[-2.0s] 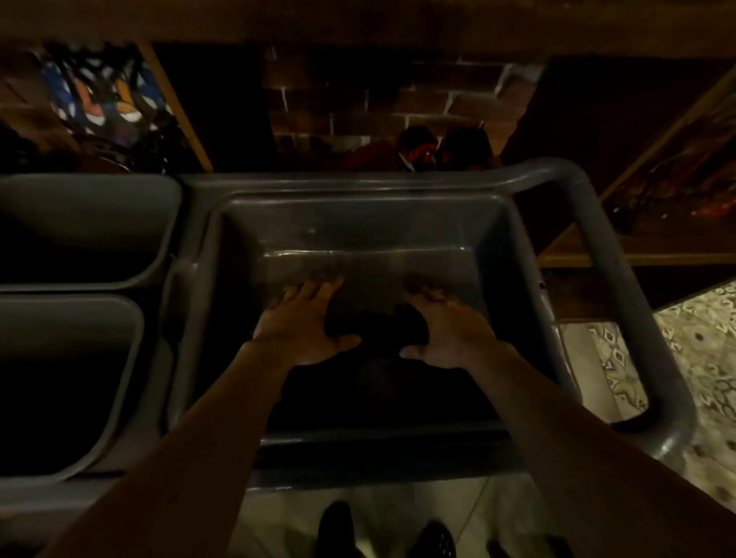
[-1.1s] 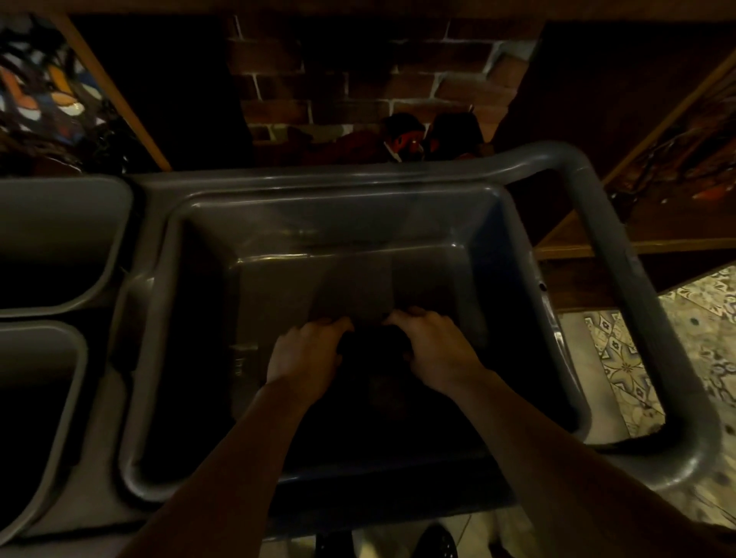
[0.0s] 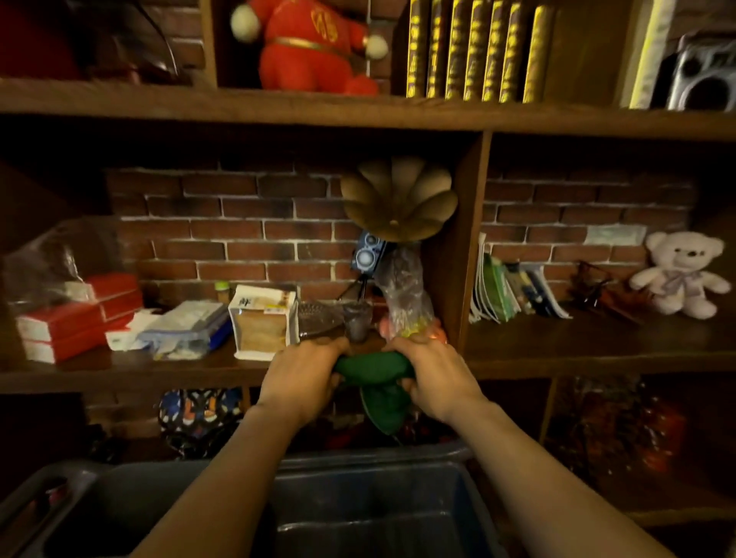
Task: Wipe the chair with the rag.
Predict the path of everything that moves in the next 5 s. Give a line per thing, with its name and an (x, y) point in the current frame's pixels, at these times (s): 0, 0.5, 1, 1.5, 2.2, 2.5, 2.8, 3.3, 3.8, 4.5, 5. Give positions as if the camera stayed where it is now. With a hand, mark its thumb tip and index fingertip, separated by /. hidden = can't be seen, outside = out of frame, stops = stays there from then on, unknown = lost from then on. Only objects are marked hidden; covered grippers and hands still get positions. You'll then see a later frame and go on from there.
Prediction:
green rag: (377, 380) (410, 321) outside hidden outside outside outside outside outside outside outside
left hand: (342, 375)/(351, 352) (371, 312)/(384, 287) (728, 356)/outside unknown
right hand: (404, 380)/(383, 350) (441, 325)/(420, 290) outside unknown

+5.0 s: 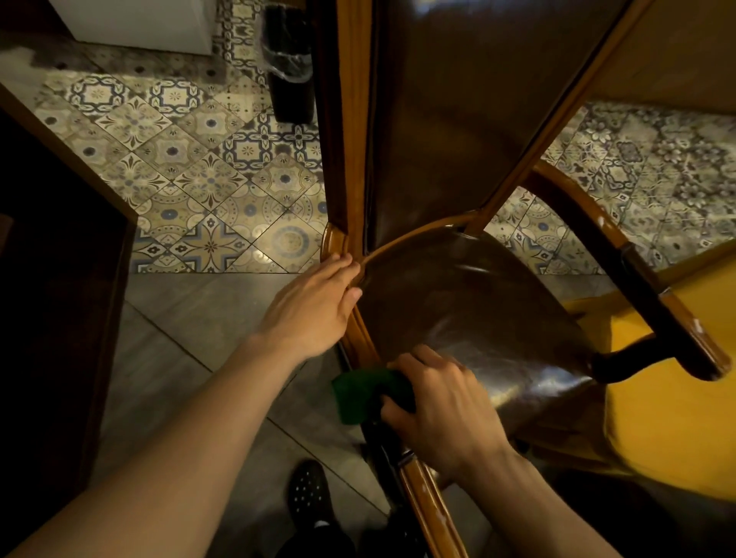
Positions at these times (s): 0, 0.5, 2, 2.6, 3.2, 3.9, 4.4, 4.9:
green rag: (368, 392) (397, 480) (479, 414) (369, 393) (368, 284) (521, 363) outside outside
left hand: (356, 284)/(359, 254) (412, 408)/(420, 369) (391, 405)/(392, 363) (450, 455)/(444, 405) (450, 453)/(448, 409) (485, 357)/(506, 334) outside (734, 214)/outside
right hand: (378, 396)/(383, 367) (404, 497)/(394, 447) (501, 425)/(489, 389) (388, 390)/(356, 366) (392, 290)/(384, 259) (530, 399)/(518, 330) outside outside

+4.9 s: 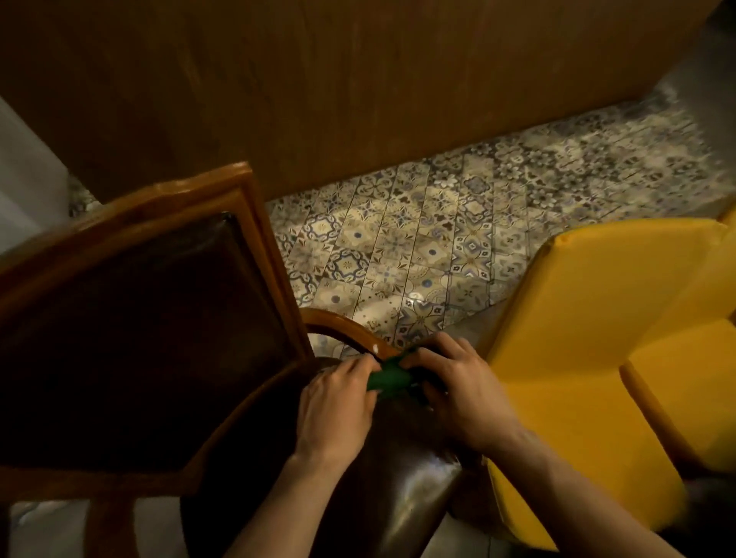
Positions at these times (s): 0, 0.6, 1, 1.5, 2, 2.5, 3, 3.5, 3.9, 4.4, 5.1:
green rag: (392, 379) (366, 329) (361, 338) (368, 340) (384, 365) (435, 387) (466, 415) (480, 429) (504, 443) (511, 442) (463, 365)
left hand: (381, 386)/(385, 362) (358, 339)/(355, 320) (345, 306)/(349, 297) (359, 314)/(360, 301) (361, 316)/(360, 303) (384, 340)/(385, 321) (461, 387)/(460, 365) (457, 397)/(463, 371) (453, 400)/(464, 368) (429, 396)/(440, 346) (461, 376)/(465, 344)
right hand: (420, 383)/(402, 360) (381, 332)/(358, 314) (377, 342)/(349, 326) (372, 351)/(361, 332) (401, 366)/(387, 353) (448, 384)/(436, 370) (477, 439)/(460, 401) (499, 458)/(487, 422) (528, 463)/(511, 440) (526, 431)/(504, 411) (463, 374)/(471, 348)

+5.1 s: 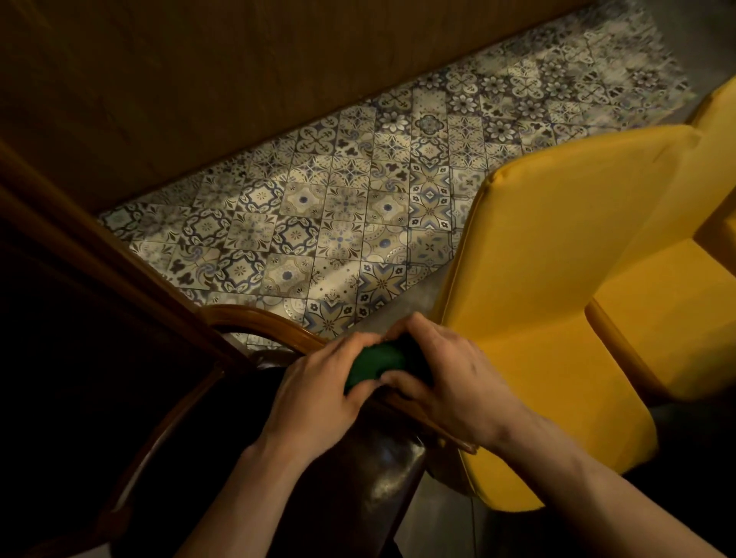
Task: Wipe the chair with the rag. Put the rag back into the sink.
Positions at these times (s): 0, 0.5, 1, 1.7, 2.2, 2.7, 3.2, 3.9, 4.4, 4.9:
green rag: (383, 365) (383, 310) hidden hidden hidden hidden hidden hidden hidden hidden
left hand: (383, 377)/(385, 334) (315, 320)/(332, 289) unknown
right hand: (381, 378)/(390, 341) (429, 321)/(414, 277) unknown

